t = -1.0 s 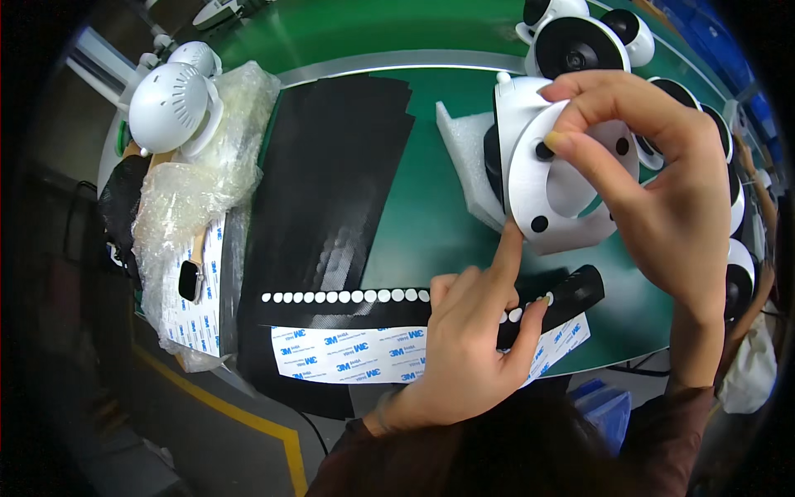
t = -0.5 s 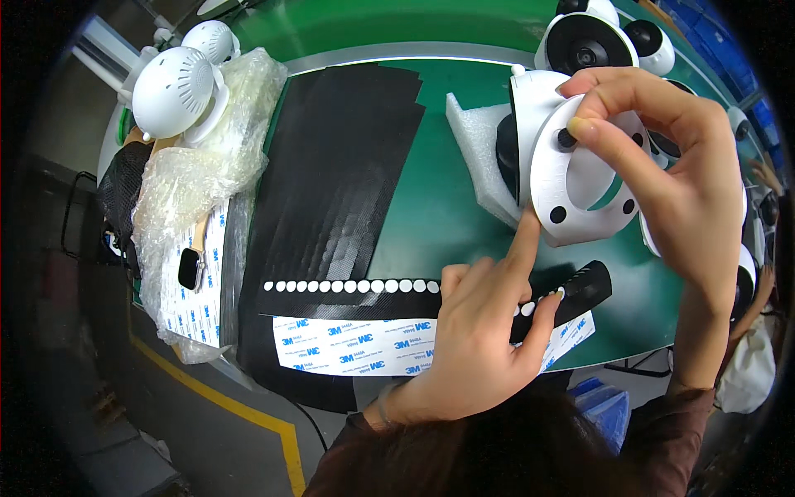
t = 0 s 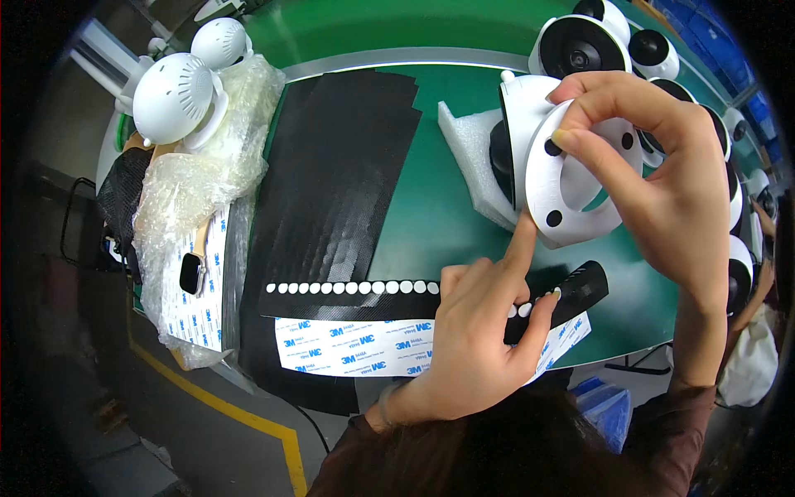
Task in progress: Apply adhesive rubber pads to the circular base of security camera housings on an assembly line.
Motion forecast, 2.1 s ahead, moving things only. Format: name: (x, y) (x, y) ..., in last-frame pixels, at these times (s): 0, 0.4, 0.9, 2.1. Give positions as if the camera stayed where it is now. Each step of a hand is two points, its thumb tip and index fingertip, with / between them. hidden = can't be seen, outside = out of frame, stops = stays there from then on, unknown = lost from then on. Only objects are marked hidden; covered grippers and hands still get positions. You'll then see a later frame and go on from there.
white round camera housing with ring base: (565, 162) (574, 155) (587, 176) outside
left hand: (537, 300)/(522, 214) (537, 300)/(517, 209) (527, 298)/(501, 202) (503, 287)/(505, 269)
right hand: (573, 139)/(581, 136) (556, 99)/(540, 66) (556, 160)/(555, 155) (475, 17)/(474, 14)

